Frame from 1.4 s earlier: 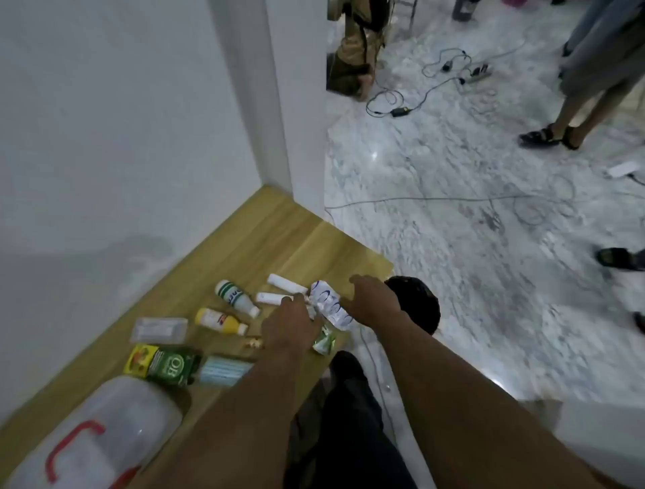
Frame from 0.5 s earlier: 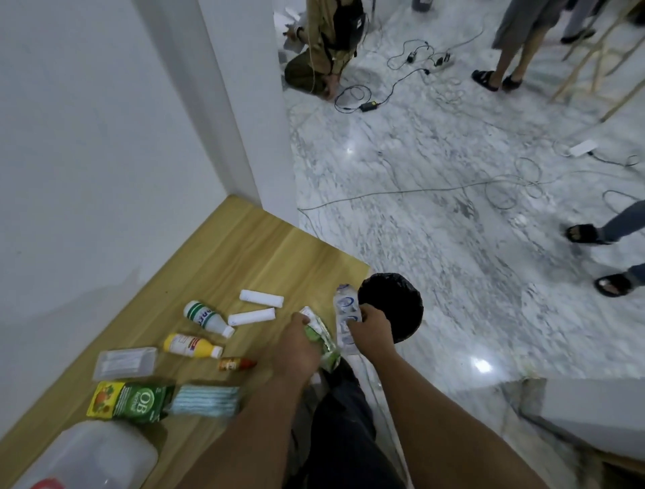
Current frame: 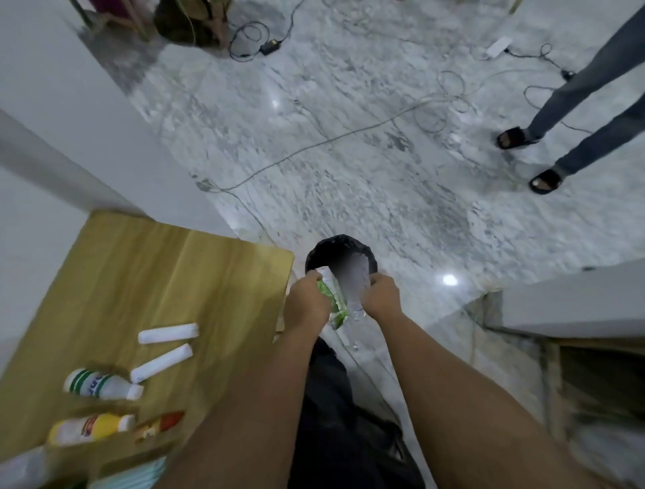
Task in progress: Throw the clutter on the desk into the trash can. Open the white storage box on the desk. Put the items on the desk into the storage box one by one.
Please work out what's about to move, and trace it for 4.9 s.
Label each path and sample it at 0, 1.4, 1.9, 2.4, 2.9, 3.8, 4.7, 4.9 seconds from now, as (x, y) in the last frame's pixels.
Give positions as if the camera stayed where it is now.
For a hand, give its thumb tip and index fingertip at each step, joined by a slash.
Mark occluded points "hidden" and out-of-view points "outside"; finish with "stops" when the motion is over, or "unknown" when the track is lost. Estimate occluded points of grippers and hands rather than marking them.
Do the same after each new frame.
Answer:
left hand: (317, 299)/(321, 275) outside outside outside outside outside outside outside
right hand: (370, 298)/(375, 294) outside outside outside outside outside outside outside

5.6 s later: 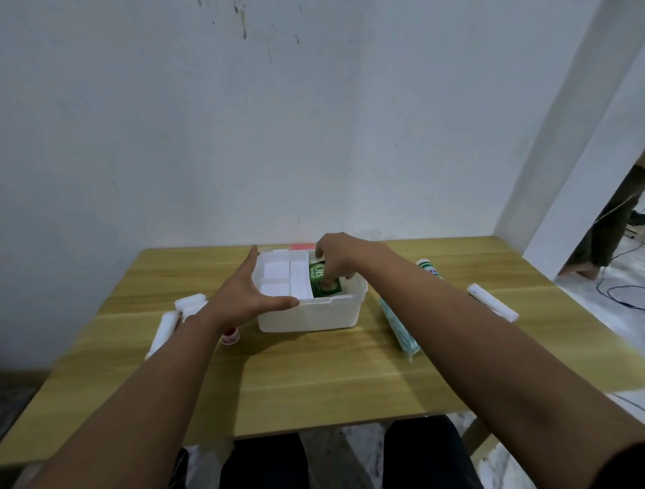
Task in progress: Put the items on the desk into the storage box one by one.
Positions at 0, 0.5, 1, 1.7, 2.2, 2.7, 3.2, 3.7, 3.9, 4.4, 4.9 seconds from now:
clear flat plastic packet: (370, 264) (370, 264) (370, 264) (365, 258) (363, 257) (359, 218) (325, 275) (319, 279) hidden hidden hidden
left hand: (297, 300)/(255, 244) (296, 300)/(257, 246) (296, 300)/(257, 246) (297, 301)/(257, 246) (297, 301)/(257, 245) (297, 301)/(255, 249) (298, 299)/(267, 253) (298, 298)/(271, 256) (297, 296)/(266, 253) (298, 297)/(275, 258) (297, 297)/(274, 257)
right hand: (326, 290)/(323, 260) (295, 265)/(299, 246) (291, 268)/(291, 255) (373, 263)/(369, 247) (369, 267)/(363, 250) (360, 231)/(360, 208) (335, 286)/(327, 259) (313, 265)/(312, 253) (298, 265)/(303, 248) (293, 267)/(297, 252) (298, 259)/(299, 249)

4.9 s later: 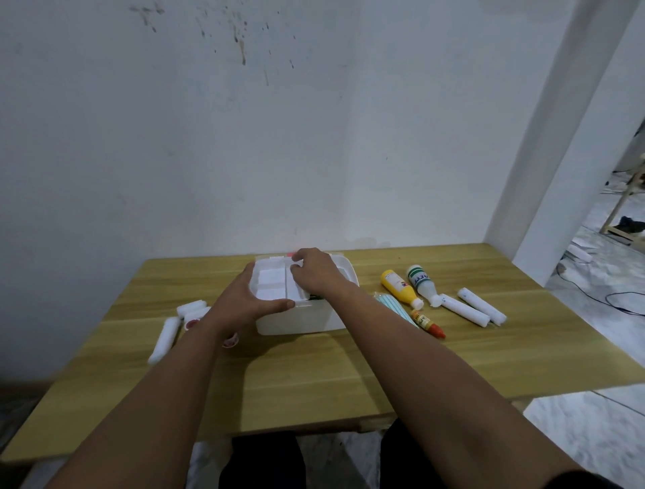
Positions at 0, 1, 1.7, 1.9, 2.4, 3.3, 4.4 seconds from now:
pack of blue face masks: (393, 307) (393, 332) (332, 289) (323, 292) hidden hidden hidden
yellow bottle with white cap: (401, 288) (401, 288) (401, 288) (401, 288) (401, 288) hidden (345, 241)
right hand: (294, 266)/(295, 257) (394, 319)/(391, 304) (340, 292)/(316, 289) (324, 298)/(310, 294) (292, 282)/(300, 262) (366, 247)/(354, 241) (360, 216)/(355, 217)

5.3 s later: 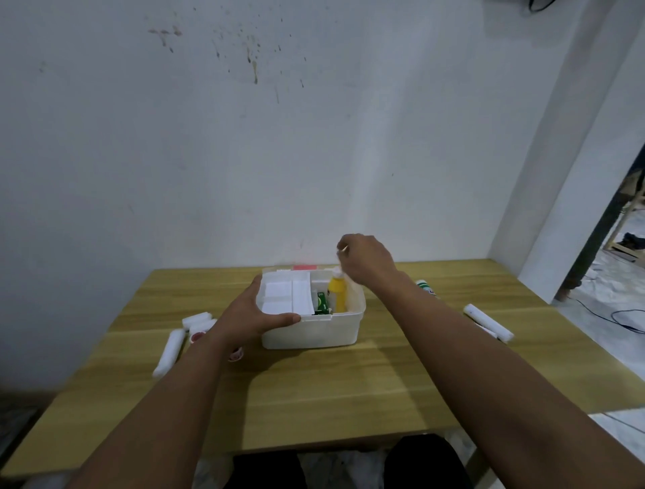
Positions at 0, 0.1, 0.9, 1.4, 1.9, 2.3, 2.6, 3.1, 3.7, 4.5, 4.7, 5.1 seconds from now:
white bottle with green label: (425, 287) (423, 287) (409, 287) (372, 238) (345, 286) (346, 298) stops
small orange bottle with red cap: (431, 342) (431, 342) (431, 342) (431, 342) (431, 342) (431, 342) (431, 342) (440, 350) (371, 258) (346, 291) (341, 297) (333, 309)
right hand: (342, 251)/(340, 247) (370, 247)/(364, 242) (418, 289)/(426, 286) (387, 236)/(386, 225) (351, 264)/(351, 256) (349, 295)/(346, 281) (343, 261)/(358, 265) (435, 342)/(433, 335) (367, 261)/(378, 250) (329, 300)/(329, 299) (331, 304)/(330, 297) (400, 253)/(407, 257)

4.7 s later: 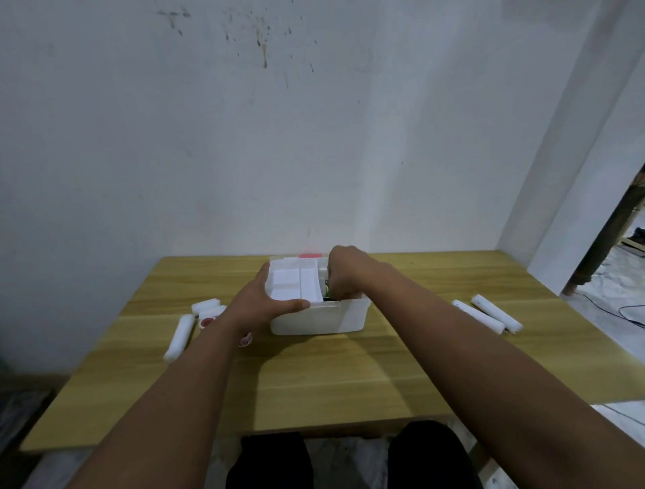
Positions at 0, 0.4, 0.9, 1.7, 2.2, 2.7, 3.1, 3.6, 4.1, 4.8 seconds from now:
small orange bottle with red cap: (350, 283) (341, 296) stops
pair of long white bandage rolls: (488, 316) (488, 316) (467, 314) (364, 261) (364, 274) (361, 283) (358, 288) hidden hidden hidden
pair of short white gauze rolls: (208, 309) (208, 309) (208, 309) (208, 309) (208, 309) (208, 309) (208, 309) hidden hidden (220, 302)
left hand: (308, 301)/(286, 262) (308, 301)/(287, 263) (308, 302)/(285, 262) (307, 301)/(286, 263) (307, 301)/(284, 262) (308, 301)/(287, 263) (308, 302)/(285, 262) (271, 266)/(245, 247) (229, 308)/(214, 293) (220, 315)/(219, 293)
right hand: (339, 291)/(339, 284) (409, 242)/(416, 246) (452, 313)/(460, 303) (356, 246)/(365, 231) (350, 275)/(361, 254) (350, 277)/(357, 269) (362, 263)/(363, 270) (328, 258)/(344, 250) stops

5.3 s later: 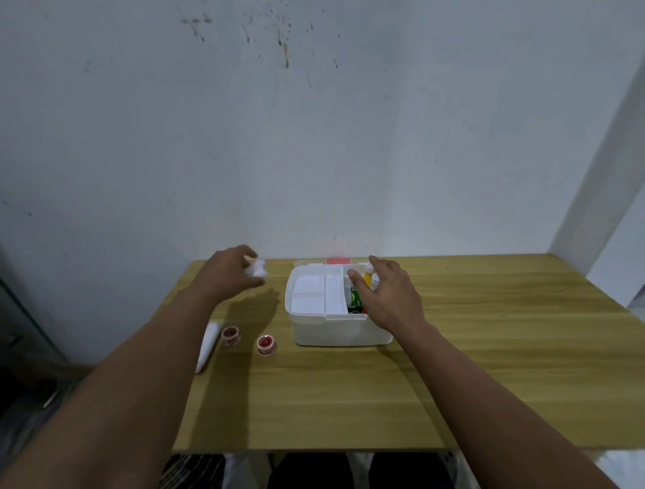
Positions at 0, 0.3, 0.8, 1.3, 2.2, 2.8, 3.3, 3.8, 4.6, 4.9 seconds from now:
pair of short white gauze rolls: (256, 269) (313, 275) (309, 280) stops
long white bandage roll: (208, 346) (206, 347) (204, 349) (202, 352) (212, 325) (330, 293) stops
red and white tape roll: (231, 335) (231, 335) (231, 335) (231, 335) (231, 335) (231, 335) (231, 335) (231, 335) (237, 331) (252, 333)
left hand: (264, 284)/(256, 261) (317, 287)/(308, 268) (300, 265)/(295, 265) (224, 332)/(205, 336) (222, 309)/(217, 308) (336, 277)/(330, 270) (322, 272)/(313, 274) (234, 302)/(224, 305) (241, 335)/(241, 325) (273, 343)/(259, 325)
right hand: (354, 270)/(372, 255) (354, 271)/(372, 255) (355, 272)/(372, 255) (355, 271)/(372, 256) (367, 265)/(376, 259) (366, 268)/(376, 259) (354, 285)/(376, 258) (349, 306)/(371, 259) stops

